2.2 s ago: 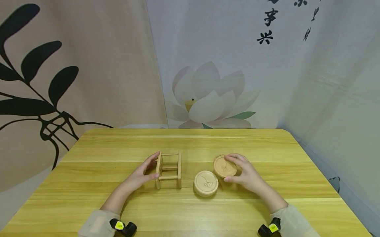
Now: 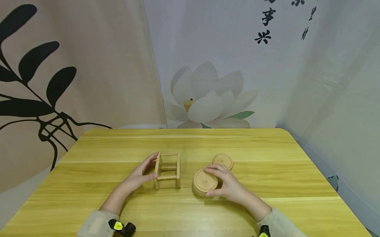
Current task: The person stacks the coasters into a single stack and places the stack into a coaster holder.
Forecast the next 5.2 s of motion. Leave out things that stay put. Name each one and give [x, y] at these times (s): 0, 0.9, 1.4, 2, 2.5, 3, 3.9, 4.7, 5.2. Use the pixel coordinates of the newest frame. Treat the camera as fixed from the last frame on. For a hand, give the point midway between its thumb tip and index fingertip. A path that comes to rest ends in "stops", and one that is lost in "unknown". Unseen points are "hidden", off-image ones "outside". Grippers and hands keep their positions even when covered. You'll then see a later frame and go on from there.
right hand: [201, 182] [211, 171] [218, 164] stops

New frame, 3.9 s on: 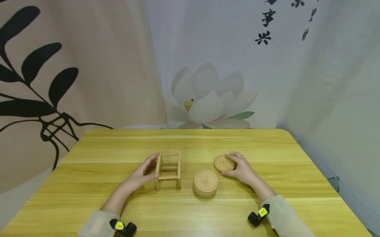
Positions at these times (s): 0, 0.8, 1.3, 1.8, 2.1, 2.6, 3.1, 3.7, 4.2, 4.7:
round wooden coaster: [224, 164] [224, 163] [224, 162] [220, 163] [219, 165] [215, 169] [211, 173] [208, 177] stops
right hand: [219, 163] [220, 162] [219, 161] [216, 162] [215, 165] [211, 169] [207, 174] [204, 178] [202, 180] [202, 180]

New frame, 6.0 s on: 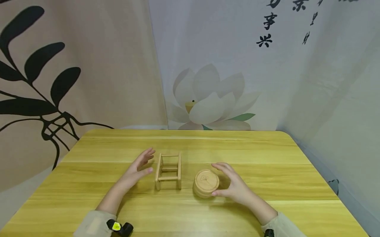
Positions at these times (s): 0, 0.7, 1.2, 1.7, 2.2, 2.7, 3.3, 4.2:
left hand: [149, 158] [152, 155] [164, 159] [182, 165] [197, 170] [204, 173] [204, 176] [203, 177]
right hand: [208, 178] [212, 180] [211, 182] [209, 183] [208, 184] [208, 185] [207, 186] [204, 186]

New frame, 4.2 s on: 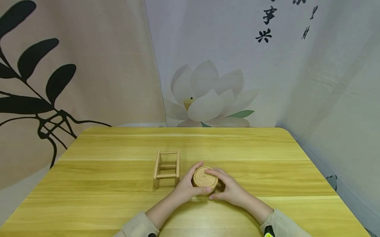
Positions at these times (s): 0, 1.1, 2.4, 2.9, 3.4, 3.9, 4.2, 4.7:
stack of round wooden coasters: [205, 180] [205, 179] [207, 179] [207, 178] [211, 173] [215, 170] stops
left hand: [202, 174] [205, 177] [205, 175] [204, 172] [205, 166] [208, 163] stops
right hand: [203, 184] [203, 182] [205, 183] [207, 179] [211, 171] [211, 168] stops

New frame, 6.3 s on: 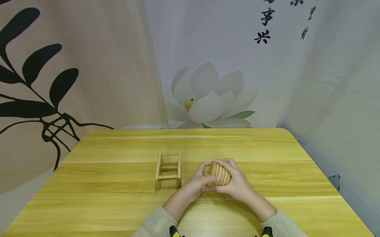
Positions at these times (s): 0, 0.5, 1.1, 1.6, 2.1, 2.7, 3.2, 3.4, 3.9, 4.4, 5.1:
stack of round wooden coasters: [220, 174] [218, 175] [218, 174] [218, 173] [218, 174] [218, 174] [218, 174] [217, 175] [214, 173] [208, 170] [194, 163]
left hand: [212, 170] [213, 170] [214, 169] [214, 169] [213, 169] [213, 169] [213, 170] [212, 170] [209, 169] [203, 165] [191, 155]
right hand: [210, 174] [208, 175] [208, 175] [208, 174] [209, 174] [209, 174] [209, 175] [208, 176] [205, 175] [198, 172] [186, 164]

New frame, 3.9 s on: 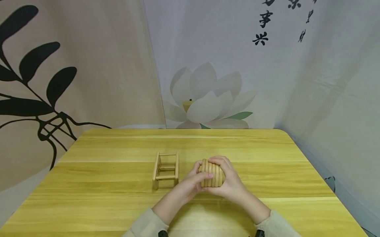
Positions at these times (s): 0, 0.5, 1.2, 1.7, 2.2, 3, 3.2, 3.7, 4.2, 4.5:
stack of round wooden coasters: [212, 173] [206, 170] [193, 162] [185, 161] [178, 159] [174, 158] [170, 158] [166, 158] stops
left hand: [207, 168] [201, 165] [189, 155] [180, 154] [172, 152] [169, 150] [166, 150] [162, 149] stops
right hand: [203, 175] [197, 171] [185, 164] [176, 162] [168, 161] [164, 159] [161, 160] [157, 159] stops

